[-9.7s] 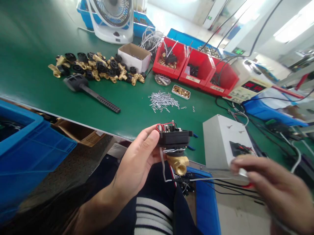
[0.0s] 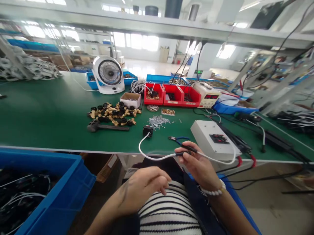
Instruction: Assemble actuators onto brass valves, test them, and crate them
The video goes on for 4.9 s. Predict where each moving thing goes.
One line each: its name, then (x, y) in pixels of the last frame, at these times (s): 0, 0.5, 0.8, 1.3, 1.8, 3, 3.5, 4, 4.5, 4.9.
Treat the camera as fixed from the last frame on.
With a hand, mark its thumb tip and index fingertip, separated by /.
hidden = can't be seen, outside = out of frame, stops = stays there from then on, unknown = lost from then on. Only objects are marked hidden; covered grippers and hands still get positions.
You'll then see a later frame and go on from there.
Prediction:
black actuator with white cable: (148, 131) (146, 139) (146, 139) (146, 139) (146, 139) (148, 139) (170, 150) (192, 172) (196, 177) (197, 179)
white test cable with black connector: (190, 149) (193, 156) (196, 163) (195, 162) (197, 163) (191, 186) (191, 186) hidden hidden hidden
left hand: (165, 170)/(169, 175) (169, 163)/(172, 158) (170, 164)/(173, 161) (170, 163)/(174, 163) (169, 164)/(173, 163) (152, 139)/(142, 133) (168, 155)/(160, 139) (188, 188)/(184, 155) (190, 193)/(187, 158) (190, 196)/(188, 160)
right hand: (184, 154)/(184, 144) (200, 155)/(188, 149) (202, 160)/(194, 159) (201, 161)/(192, 160) (200, 160)/(192, 159) (189, 190)/(195, 195) (207, 119)/(208, 119) (204, 116)/(205, 126) (203, 118)/(205, 126) (203, 119)/(204, 127)

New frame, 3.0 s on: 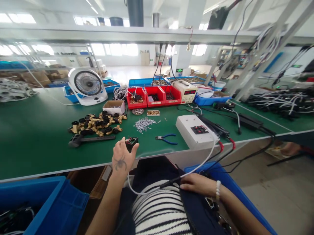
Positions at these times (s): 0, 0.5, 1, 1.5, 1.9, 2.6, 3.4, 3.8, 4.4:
black actuator with white cable: (132, 144) (150, 151) (159, 167) (162, 171) (164, 172) (153, 158) (140, 140) stops
dark hammer: (88, 139) (88, 139) (88, 139) (88, 139) (88, 139) (88, 139) (88, 139) (79, 141) (62, 141)
left hand: (137, 143)/(127, 139) (151, 156)/(143, 141) (167, 183)/(158, 152) (169, 187)/(160, 154) (168, 190)/(160, 156) (160, 178)/(148, 142) (124, 133)/(121, 130) (110, 140)/(106, 139) (91, 127)/(86, 124)
right hand: (176, 184)/(185, 188) (186, 114)/(187, 114) (184, 112)/(187, 121) (183, 113)/(186, 121) (183, 114)/(186, 121) (166, 179)/(152, 142) (136, 138)/(140, 137) (142, 139)/(145, 134) (144, 142)/(144, 138)

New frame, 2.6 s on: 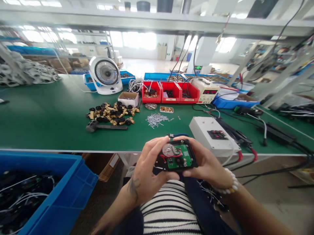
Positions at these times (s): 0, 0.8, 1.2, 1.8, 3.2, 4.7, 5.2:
black actuator with white cable: (175, 155) (153, 134) (150, 134) stops
dark hammer: (104, 127) (104, 127) (95, 127) (79, 125) stops
left hand: (178, 177)/(168, 138) (136, 125)/(133, 122) (122, 130)/(119, 128) (106, 115)/(101, 111) (98, 104)/(94, 102) (102, 121)/(98, 119) (131, 134)/(125, 125)
right hand: (186, 179)/(169, 139) (149, 132)/(151, 131) (154, 134)/(157, 129) (156, 137)/(156, 133) (155, 141)/(153, 142) unknown

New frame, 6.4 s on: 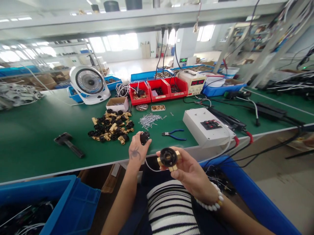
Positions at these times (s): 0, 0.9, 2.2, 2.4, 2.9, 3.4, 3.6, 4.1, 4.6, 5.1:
black actuator with white cable: (144, 138) (149, 148) (172, 151) (169, 147) (143, 139) (144, 139) (142, 141) (154, 146) (156, 150) (151, 147)
brass valve with black cap: (169, 158) (159, 169) (183, 178) (179, 172) (147, 143) (147, 144) (146, 144) (163, 160) (164, 166) (158, 158)
small metal retaining pin: hidden hidden hidden hidden hidden hidden (153, 126) (158, 142) (156, 151) (153, 148)
left hand: (151, 139)/(145, 133) (147, 154)/(141, 128) (187, 186)/(166, 145) (179, 175)/(162, 140) (145, 143)/(140, 137) (146, 146)/(140, 136) (146, 145)/(140, 138) (165, 163)/(149, 137) (166, 170)/(151, 138) (160, 161)/(150, 138)
right hand: (171, 172)/(166, 150) (161, 170)/(153, 159) (195, 134)/(171, 138) (186, 130)/(167, 136) (152, 123)/(154, 121) (148, 124)/(151, 122) (150, 126)/(151, 127) (158, 141)/(158, 141) (159, 146)/(158, 151) (155, 145)/(154, 148)

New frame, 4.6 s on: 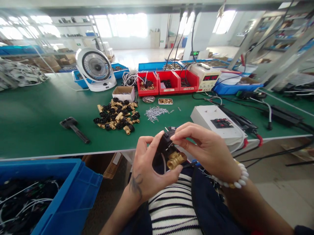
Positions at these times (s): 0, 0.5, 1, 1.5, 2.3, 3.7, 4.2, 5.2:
black actuator with white cable: (167, 142) (160, 140) (156, 132) (157, 133) stops
brass valve with black cap: (176, 159) (167, 151) (162, 140) stops
small metal retaining pin: (170, 143) (164, 141) hidden hidden hidden hidden hidden hidden
blue-handled pliers: (171, 128) (171, 128) (178, 130) (182, 128) (184, 127) (213, 106) (174, 134) (208, 109)
left hand: (176, 164)/(164, 130) (168, 155)/(159, 131) (163, 142)/(154, 127) (162, 142)/(155, 127) (162, 143)/(155, 127) (161, 144)/(155, 128) stops
right hand: (175, 139)/(173, 143) (166, 138)/(164, 141) (179, 131)/(180, 124) (181, 119)/(178, 130) (182, 126)/(181, 118) (191, 118)/(188, 112) (183, 127)/(181, 122) (189, 120)/(185, 117)

